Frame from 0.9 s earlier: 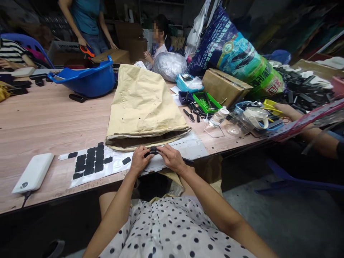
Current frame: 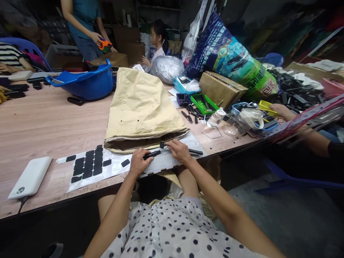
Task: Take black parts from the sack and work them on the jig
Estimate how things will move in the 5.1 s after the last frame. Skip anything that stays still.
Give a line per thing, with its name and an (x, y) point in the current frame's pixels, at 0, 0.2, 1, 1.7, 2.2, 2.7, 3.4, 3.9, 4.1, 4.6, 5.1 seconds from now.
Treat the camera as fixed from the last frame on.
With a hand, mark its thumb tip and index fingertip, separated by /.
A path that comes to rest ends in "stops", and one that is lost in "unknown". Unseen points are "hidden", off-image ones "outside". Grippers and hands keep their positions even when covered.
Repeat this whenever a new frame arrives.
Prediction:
small hammer with black handle: (181, 149) (181, 149) (180, 148) (179, 149) (179, 149) (180, 149) (172, 156) (172, 156) (174, 156) (182, 150) (182, 150)
long black plastic part: (152, 154) (152, 155) (153, 188) hidden hidden hidden hidden hidden hidden hidden hidden
long black plastic part: hidden hidden hidden hidden hidden (149, 169) (148, 153) (148, 153) (149, 153) (150, 154) (161, 189)
left hand: (151, 156)/(151, 153) (152, 156)/(151, 155) (152, 192)/(153, 190) (147, 137)/(147, 138) (146, 140)/(146, 141) (150, 170)/(150, 168) (150, 154)/(151, 151) (149, 154)/(151, 151) (150, 154)/(151, 151) (150, 155)/(151, 151) (159, 190)/(163, 187)
right hand: (167, 146)/(163, 145) (168, 147)/(165, 146) (167, 148)/(165, 147) (166, 148)/(165, 147) (167, 148)/(164, 147) (167, 148)/(165, 147) (158, 151)/(153, 148) (159, 151)/(154, 148) (160, 151)/(155, 148) (169, 147)/(165, 146) (168, 149)/(165, 147)

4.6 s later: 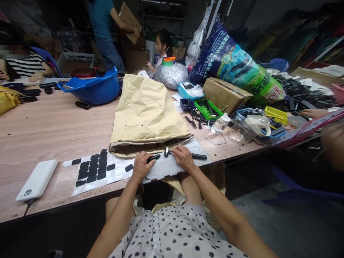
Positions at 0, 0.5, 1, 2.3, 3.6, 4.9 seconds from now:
small hammer with black handle: (185, 155) (185, 155) (185, 155) (185, 156) (177, 163) (182, 157)
long black plastic part: (153, 158) (164, 195) hidden hidden hidden hidden
long black plastic part: hidden hidden hidden (154, 156) (153, 158) (157, 166)
left hand: (153, 159)/(154, 156) (162, 196)/(165, 193) (161, 177)/(163, 180) (151, 158)/(152, 156) (153, 160)/(154, 157) (154, 169)/(153, 168)
right hand: (172, 152)/(168, 150) (172, 153)/(168, 151) (171, 153)/(168, 151) (171, 153)/(168, 152) (165, 156)/(160, 153) (169, 150)/(168, 150)

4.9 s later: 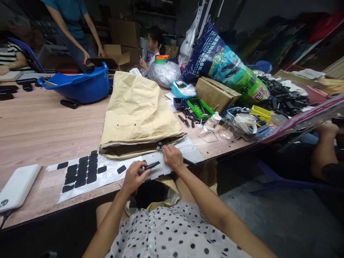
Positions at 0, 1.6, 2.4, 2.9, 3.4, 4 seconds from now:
small hammer with black handle: (176, 156) (174, 155) (171, 160) (167, 166) (173, 161) (178, 155)
left hand: (148, 170)/(147, 168) (131, 147)/(129, 146) (146, 160)/(147, 157) (146, 159)/(147, 158) (146, 159)/(148, 157) (145, 155)/(146, 161)
right hand: (163, 149)/(162, 149) (161, 149)/(161, 150) (159, 155)/(155, 152) (153, 160)/(149, 157) (161, 155)/(157, 152) (164, 154)/(163, 153)

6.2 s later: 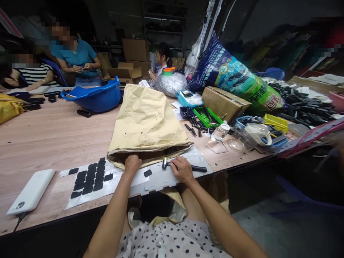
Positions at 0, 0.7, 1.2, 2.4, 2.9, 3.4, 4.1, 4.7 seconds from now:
small hammer with black handle: (184, 166) (184, 166) (177, 173) (183, 163) stops
long black plastic part: hidden (152, 171) (151, 169) (152, 170) (164, 191) hidden hidden hidden
right hand: (171, 163)/(169, 164) (171, 164)/(169, 162) (166, 165)/(161, 161) (170, 159)/(167, 158) stops

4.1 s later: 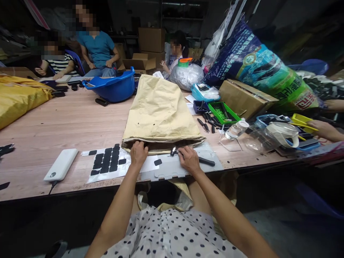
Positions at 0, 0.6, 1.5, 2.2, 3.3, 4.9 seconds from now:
small hammer with black handle: (192, 157) (191, 156) (182, 165) (190, 156) stops
left hand: (146, 147)/(146, 147) (159, 159)/(159, 156) (160, 159)/(161, 156) (161, 159)/(160, 157) (167, 176)/(167, 180) unknown
right hand: (179, 153)/(176, 151) (179, 152)/(176, 150) (170, 158)/(164, 154) (177, 152)/(174, 150) stops

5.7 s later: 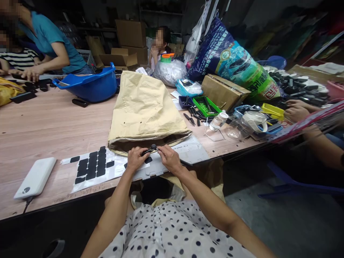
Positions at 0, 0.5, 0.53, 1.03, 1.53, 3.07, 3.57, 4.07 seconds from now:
small hammer with black handle: (171, 157) (172, 155) (173, 155) (182, 150) stops
long black plastic part: (147, 151) (148, 150) (148, 151) (148, 151) (161, 175) hidden hidden hidden
left hand: (147, 153)/(148, 150) (148, 153)/(149, 150) (148, 153)/(149, 150) (148, 153)/(148, 150) (160, 176)/(161, 173) unknown
right hand: (159, 150)/(155, 148) (157, 149)/(154, 146) (157, 148)/(155, 146) (168, 146)/(166, 145) stops

